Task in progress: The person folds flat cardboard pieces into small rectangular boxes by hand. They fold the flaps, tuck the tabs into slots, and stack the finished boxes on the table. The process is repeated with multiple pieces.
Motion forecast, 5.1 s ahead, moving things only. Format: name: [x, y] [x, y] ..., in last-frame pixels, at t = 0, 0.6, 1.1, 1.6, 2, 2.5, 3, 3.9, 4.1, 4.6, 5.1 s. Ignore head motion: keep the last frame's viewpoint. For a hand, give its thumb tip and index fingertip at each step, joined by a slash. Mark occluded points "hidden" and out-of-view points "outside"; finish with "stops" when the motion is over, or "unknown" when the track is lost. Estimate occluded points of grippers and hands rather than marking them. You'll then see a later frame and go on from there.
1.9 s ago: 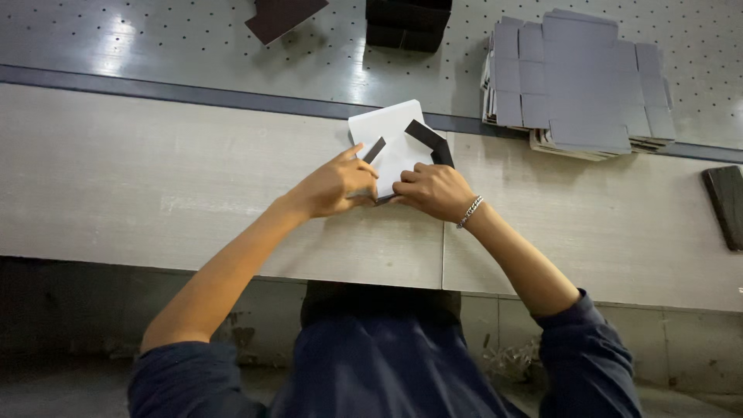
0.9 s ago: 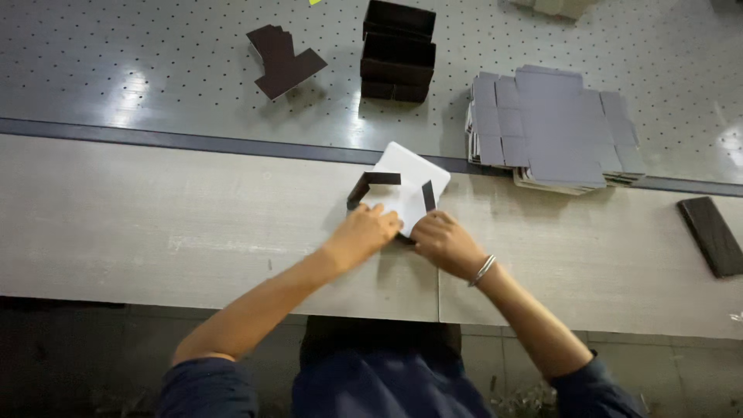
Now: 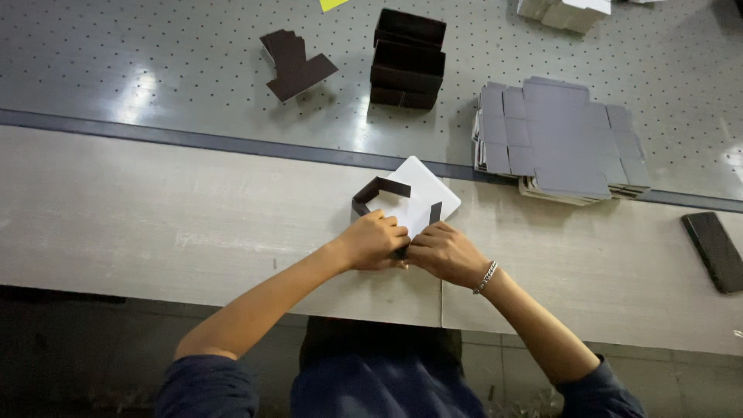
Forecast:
left hand: [403, 268]/[406, 242] [403, 267]/[403, 246] [403, 265]/[409, 241] [410, 270]/[400, 240] [404, 273]/[401, 235] [394, 279]/[388, 249] [379, 251]/[374, 252] [393, 284]/[391, 258] [400, 283]/[397, 257] [413, 283]/[400, 257] [418, 275]/[412, 252]
right hand: [408, 259]/[409, 255] [409, 260]/[412, 259] [427, 243]/[423, 245] [426, 264]/[415, 253] [387, 270]/[403, 246] [393, 266]/[400, 246] [395, 273]/[393, 270] [400, 272]/[412, 266] [404, 268]/[414, 262] [408, 271]/[413, 256] [414, 267]/[415, 243]

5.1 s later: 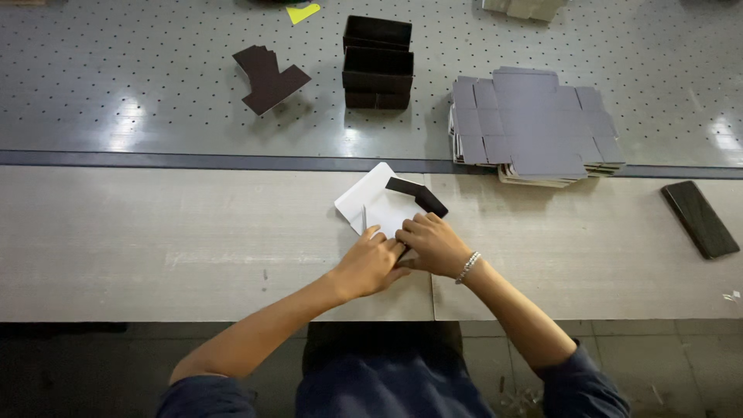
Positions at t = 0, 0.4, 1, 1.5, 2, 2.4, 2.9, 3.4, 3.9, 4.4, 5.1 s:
black cardboard box with white inside: [391, 212] [400, 216] [413, 209] [404, 209] [406, 218] [405, 220] [400, 215] [400, 214] [400, 212] [404, 201] [396, 209]
left hand: [408, 273]/[400, 251] [384, 250]/[379, 251] [381, 233]/[386, 233] [369, 225]/[373, 198] [359, 223]/[371, 201] [383, 227]/[372, 219] [385, 211]/[374, 209] [386, 210]/[384, 207] [365, 223]/[387, 212] [370, 232]/[391, 214] [387, 221]/[385, 183]
right hand: [404, 266]/[402, 242] [410, 250]/[411, 251] [400, 262]/[410, 248] [416, 220]/[404, 202] [453, 222]/[442, 192] [422, 228]/[425, 225] [415, 217]/[418, 215] [413, 215]/[410, 206] [429, 285]/[407, 205] [432, 227]/[411, 209] [418, 208]/[419, 203]

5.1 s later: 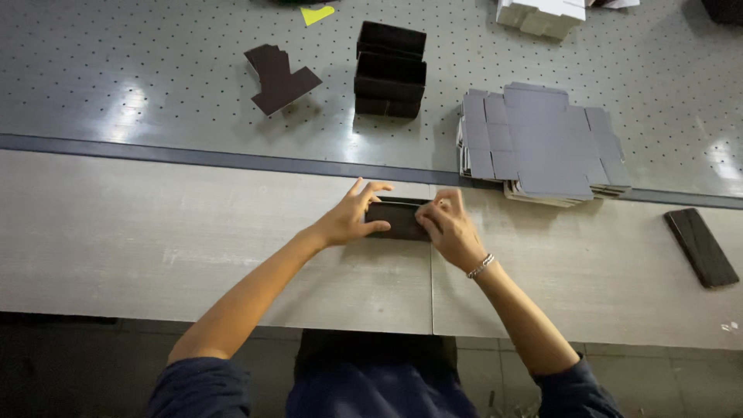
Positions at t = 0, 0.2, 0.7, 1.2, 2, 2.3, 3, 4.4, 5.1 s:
black cardboard box with white inside: [399, 218] [402, 217] [404, 216] [400, 217] [408, 235] [408, 235] stops
left hand: [390, 231]/[390, 192] [392, 231]/[396, 203] [381, 229]/[378, 219] [379, 234]/[378, 230] [381, 284]/[384, 255] [380, 292]/[387, 256] [381, 297]/[390, 261] [378, 260]/[378, 259] [381, 269]/[383, 263]
right hand: [422, 219]/[423, 214] [419, 222]/[418, 220] [414, 243]/[423, 229] [409, 240]/[411, 234] [395, 263]/[404, 259] [395, 265]/[404, 256] [395, 267]/[401, 254] [394, 272]/[408, 266] [389, 278]/[398, 269]

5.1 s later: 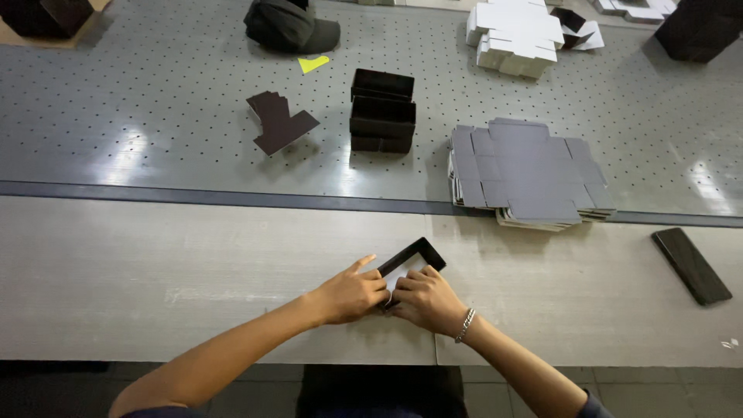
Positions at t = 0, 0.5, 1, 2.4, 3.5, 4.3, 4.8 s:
black cardboard box with white inside: [407, 272] [410, 265] [409, 263] [391, 254] [391, 254] [382, 230] [374, 240]
left hand: [381, 301]/[382, 295] [390, 318]/[387, 294] [392, 311]/[390, 293] [391, 281]/[397, 278] [405, 301]/[400, 267] [372, 250]/[342, 197] [369, 264]/[344, 204]
right hand: [389, 310]/[398, 301] [392, 301]/[401, 293] [395, 302]/[403, 290] [422, 283]/[420, 285] [394, 311]/[397, 279] [403, 255]/[400, 238] [397, 263]/[400, 219]

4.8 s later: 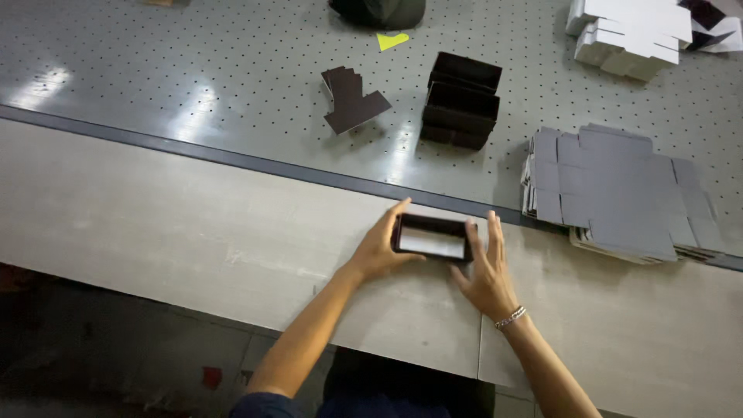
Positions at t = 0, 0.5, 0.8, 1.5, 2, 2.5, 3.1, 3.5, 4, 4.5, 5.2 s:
black cardboard box with white inside: [434, 238] [422, 244] [415, 255] [423, 256] [441, 246] [442, 252] [440, 249] [441, 250] [437, 249] [430, 249] [427, 249]
dark brown rectangular insert card: [358, 113] [358, 113] [358, 113] [441, 210] [476, 254] [441, 254] [441, 249] [442, 254] [439, 253] [427, 255] [425, 254]
left hand: [426, 262]/[409, 196] [402, 272]/[417, 260] [393, 286]/[409, 265] [406, 276]/[408, 226] [431, 270]/[410, 227] [433, 270]/[412, 228] [427, 274]/[426, 241] [438, 292]/[428, 264] [454, 257]/[463, 262] [407, 284]/[411, 261] [413, 272]/[418, 256]
right hand: [453, 265]/[467, 220] [425, 269]/[427, 259] [363, 115]/[387, 118] [466, 213]/[468, 208] [508, 265]/[510, 265] [475, 261]/[476, 256] [464, 255]/[479, 238] [458, 251]/[469, 242] [483, 242]/[477, 235] [434, 274]/[441, 251] [434, 276]/[433, 260]

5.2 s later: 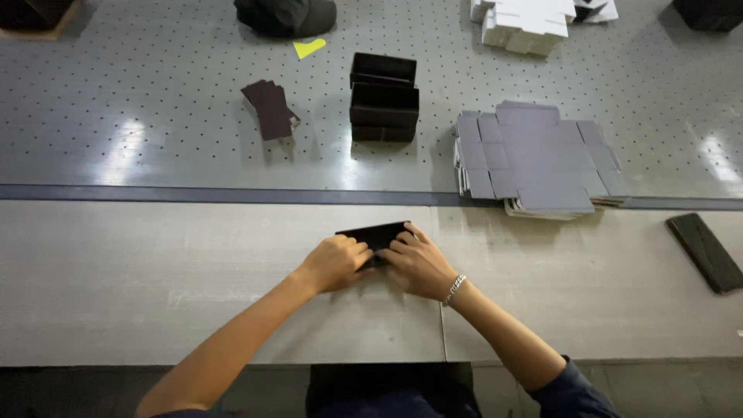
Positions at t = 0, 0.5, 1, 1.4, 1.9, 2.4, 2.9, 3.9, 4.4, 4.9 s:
black cardboard box with white inside: [376, 246] [390, 209] [427, 77] [408, 72] [408, 74] stops
dark brown rectangular insert card: [376, 251] [390, 213] [426, 83] [407, 77] [408, 79] stops
flat grey and white box blank: [537, 157] [537, 157] [537, 157] [537, 157] [537, 157] [537, 157] [536, 157] [581, 128] [445, 251] [395, 287]
left hand: [368, 271]/[369, 255] [367, 218]/[363, 194] [359, 89]/[362, 81] [361, 87]/[362, 85] [363, 91]/[362, 88] [367, 93]/[361, 82] [381, 287]/[383, 251] [388, 276]/[389, 249] [440, 348]/[446, 274] [387, 351]/[412, 322]
right hand: [388, 270]/[384, 255] [418, 236]/[416, 237] [435, 108]/[420, 98] [413, 102]/[399, 89] [412, 106]/[397, 93] [426, 109]/[411, 93] [467, 192]/[490, 168] [597, 170]/[597, 166] [538, 303]/[550, 305] [497, 306]/[503, 291]

